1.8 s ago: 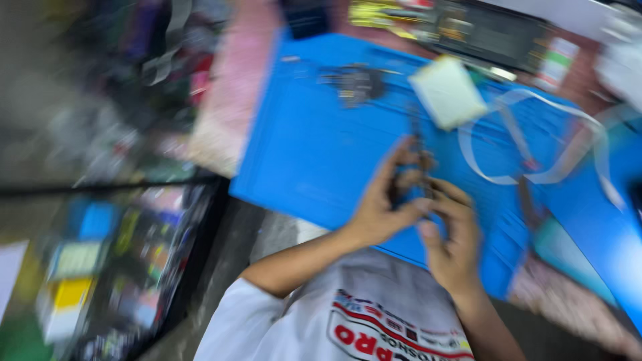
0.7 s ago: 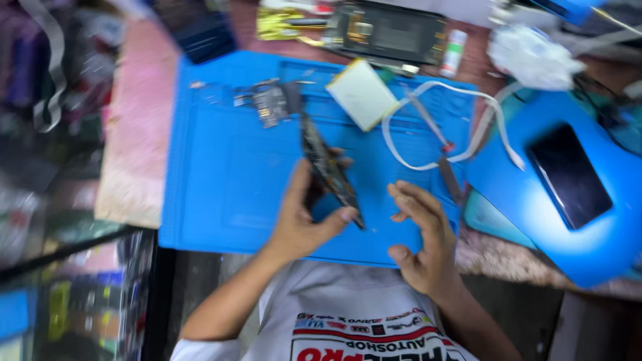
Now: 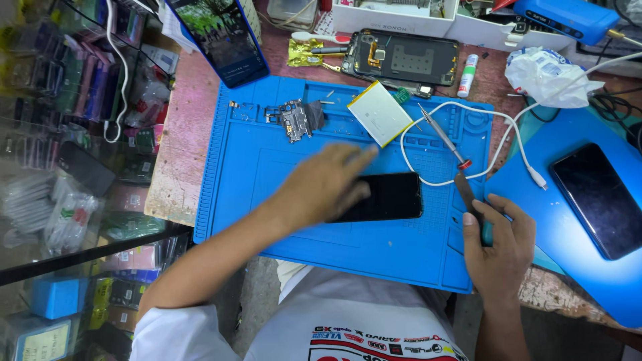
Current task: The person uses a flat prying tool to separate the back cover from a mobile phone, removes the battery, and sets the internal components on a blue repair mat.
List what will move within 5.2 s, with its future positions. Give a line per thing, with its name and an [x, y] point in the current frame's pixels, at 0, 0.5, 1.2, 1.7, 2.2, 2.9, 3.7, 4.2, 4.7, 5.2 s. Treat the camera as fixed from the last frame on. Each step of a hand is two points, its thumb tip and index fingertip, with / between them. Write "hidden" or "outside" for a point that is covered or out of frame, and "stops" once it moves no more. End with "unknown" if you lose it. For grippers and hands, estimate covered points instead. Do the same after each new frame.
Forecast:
phone chassis frame: [376, 198] [376, 198] [376, 198] [380, 205] [366, 212] [368, 211] [369, 213] [368, 202] [364, 191] [363, 195]
phone display panel with orange flex cable: [379, 198] [379, 198] [379, 198] [383, 205] [370, 213] [372, 212] [372, 214] [376, 207] [362, 197] [362, 199]
grey-handled prying knife: [329, 50] [340, 86] [364, 161] [430, 201] [410, 197] [451, 203] [449, 205] [437, 202] [439, 212] [436, 216]
left hand: [359, 194]/[371, 149] [329, 67]/[328, 51] [333, 181]/[337, 166] [373, 237]/[373, 187] [358, 241]/[361, 198] [360, 242]/[362, 200] [359, 243]/[363, 201] [353, 224]/[376, 187] [350, 217]/[384, 203] [384, 228]/[383, 208]
right hand: [467, 217]/[477, 206] [477, 221]/[485, 214] [438, 246]/[457, 229] [436, 210]/[436, 195] [410, 208]/[412, 188] [406, 199]/[409, 191] [406, 205]/[408, 193] [417, 203]/[418, 196] [418, 214]/[420, 208] [416, 220]/[416, 212]

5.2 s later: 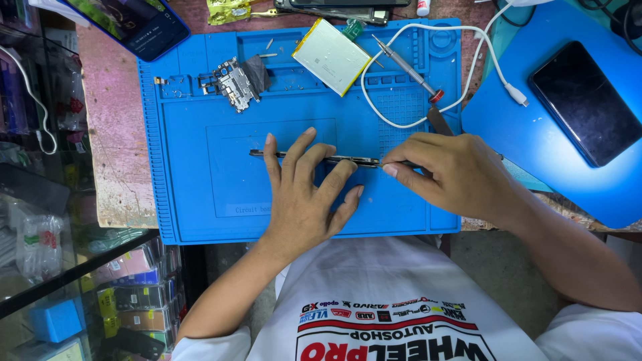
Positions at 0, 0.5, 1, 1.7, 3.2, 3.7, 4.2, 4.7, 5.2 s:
phone chassis frame: [326, 158] [326, 159] [319, 158] [331, 152] [287, 115] [298, 91] [308, 96] [301, 99] [315, 88]
phone display panel with orange flex cable: [326, 163] [326, 163] [319, 160] [331, 155] [287, 128] [290, 112] [308, 116] [301, 105] [315, 108]
left hand: [358, 189]/[352, 168] [360, 189]/[354, 170] [357, 209]/[370, 177] [362, 174]/[361, 164] [340, 134]/[304, 117] [347, 116]/[308, 97] [343, 112]/[301, 95] [329, 100]/[286, 68] [341, 99]/[300, 75]
right hand: [390, 174]/[389, 165] [385, 180]/[388, 172] [386, 179]/[384, 172] [380, 183]/[385, 172] [335, 92]/[349, 80] [335, 86]/[340, 70] [351, 108]/[347, 83] [382, 98]/[388, 90] [381, 95]/[389, 83]

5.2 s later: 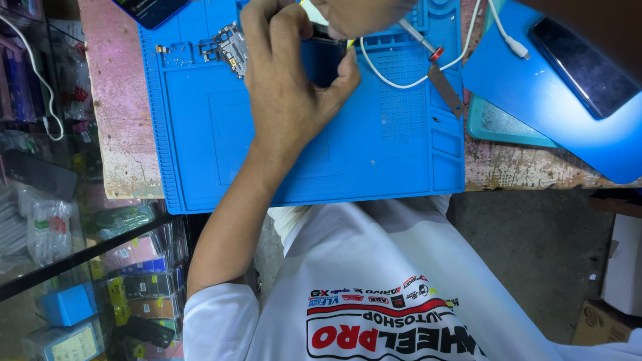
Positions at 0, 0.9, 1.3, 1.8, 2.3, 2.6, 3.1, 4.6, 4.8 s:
phone chassis frame: [319, 38] [316, 54] [318, 55] [308, 60] [304, 63] [299, 50] [358, 112] [357, 119] [357, 122]
phone display panel with orange flex cable: [319, 60] [309, 78] [308, 81] [300, 86] [293, 89] [290, 64] [341, 111] [326, 125] [326, 128]
grey-handled prying knife: hidden [438, 50] hidden hidden hidden [400, 42] [340, 53] stops
left hand: [347, 52]/[302, 22] [340, 84]/[296, 41] [335, 89]/[299, 42] [335, 76]/[294, 45] [322, 83]/[290, 54] [316, 95]/[294, 50] [347, 163]/[346, 125] [347, 173]/[297, 126] [347, 175]/[297, 127]
right hand: [389, 40]/[398, 25] [370, 63]/[383, 56] [370, 85]/[365, 66] [349, 105]/[346, 90] [355, 106]/[353, 94] [412, 62]/[405, 36] [371, 163]/[341, 42] [372, 166]/[354, 79] [373, 169]/[355, 83]

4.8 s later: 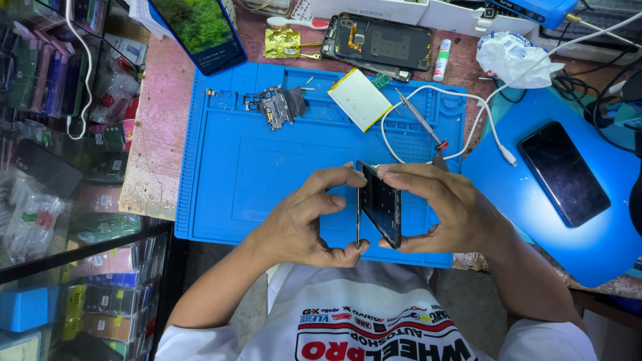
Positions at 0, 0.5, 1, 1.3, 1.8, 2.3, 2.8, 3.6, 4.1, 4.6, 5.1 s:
phone chassis frame: [381, 206] [382, 202] [403, 188] [410, 179] [414, 178] [413, 191] [408, 203] [410, 199] [411, 200] [434, 198] [417, 197]
phone display panel with orange flex cable: [358, 206] [348, 206] [320, 193] [308, 187] [313, 188] [319, 184] [316, 189] [316, 192] [314, 191] [289, 175] [259, 171]
left hand: [363, 246]/[341, 202] [352, 245]/[329, 202] [301, 230]/[270, 170] [281, 221]/[256, 163] [305, 219]/[292, 159] [342, 211]/[342, 157] [343, 213]/[339, 162] [341, 212]/[328, 163] [332, 210]/[317, 162] [302, 194]/[285, 148] [227, 195]/[273, 158]
right hand: [384, 245]/[389, 178] [390, 245]/[395, 179] [419, 224]/[429, 155] [433, 212]/[444, 149] [445, 208]/[454, 143] [430, 224]/[457, 163] [416, 239]/[450, 181] [419, 235]/[453, 176] [426, 237]/[463, 184] [447, 235]/[491, 183] [432, 228]/[469, 176]

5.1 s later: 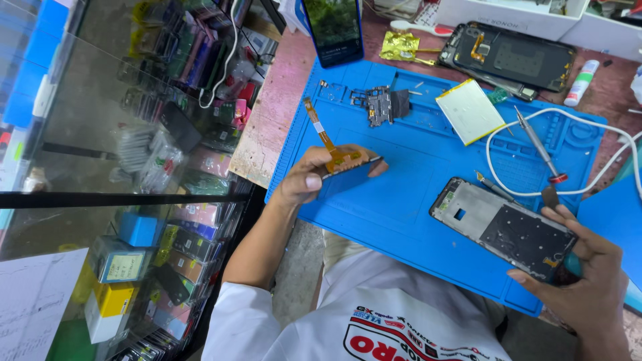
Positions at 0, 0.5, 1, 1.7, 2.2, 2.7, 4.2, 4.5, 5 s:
phone chassis frame: [502, 231] [487, 226] [486, 230] [471, 234] [477, 233] [474, 234] [420, 208] [423, 208] [460, 231]
phone display panel with orange flex cable: [346, 165] [333, 181] [259, 139] [265, 142] stops
left hand: [316, 181]/[362, 157] [294, 164]/[355, 151] [245, 136]/[266, 99] [266, 147]/[259, 142] [428, 200]/[418, 191] [426, 196]/[418, 193] [386, 162]/[381, 162] [388, 164]/[384, 165] [413, 173]/[409, 176]
right hand: [511, 269]/[575, 224] [498, 267]/[557, 220] [492, 269]/[553, 230] [480, 277]/[544, 237] [477, 278]/[549, 246] [473, 279]/[543, 249] [411, 253]/[473, 223] [419, 257]/[483, 228] [446, 285]/[513, 263]

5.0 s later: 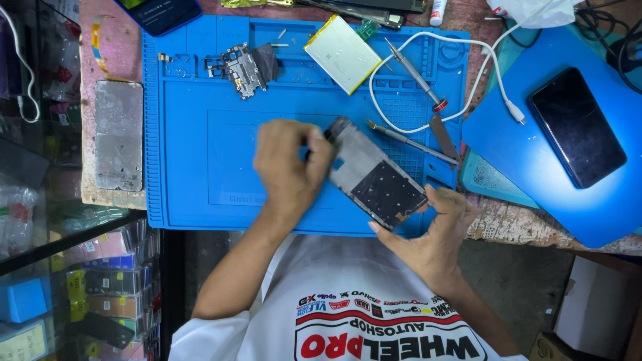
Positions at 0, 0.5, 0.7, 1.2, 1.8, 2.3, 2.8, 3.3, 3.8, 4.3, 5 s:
phone chassis frame: [376, 172] [352, 167] [352, 167] [352, 167] [352, 167] [349, 171] [346, 167] [349, 167] [348, 168] [349, 167] [357, 163]
grey-handled prying knife: [413, 143] [413, 143] [407, 141] outside outside hidden hidden hidden hidden hidden hidden
left hand: [309, 125]/[305, 131] [206, 273]/[206, 279] [214, 263]/[223, 271] [245, 263]/[238, 258] [252, 246]/[249, 236] [285, 287]/[289, 282] [314, 128]/[302, 128] [305, 134]/[298, 135] [307, 134]/[300, 134] [252, 162]/[251, 167] [277, 211]/[295, 188]
right hand: [377, 225]/[430, 189] [415, 176]/[428, 146] [423, 157]/[431, 146] [431, 15]/outside [407, 42]/[416, 6] [358, 220]/[386, 155] [356, 210]/[389, 154] [355, 210]/[388, 155] [358, 211]/[399, 148] [365, 207]/[397, 154] [358, 200]/[373, 154]

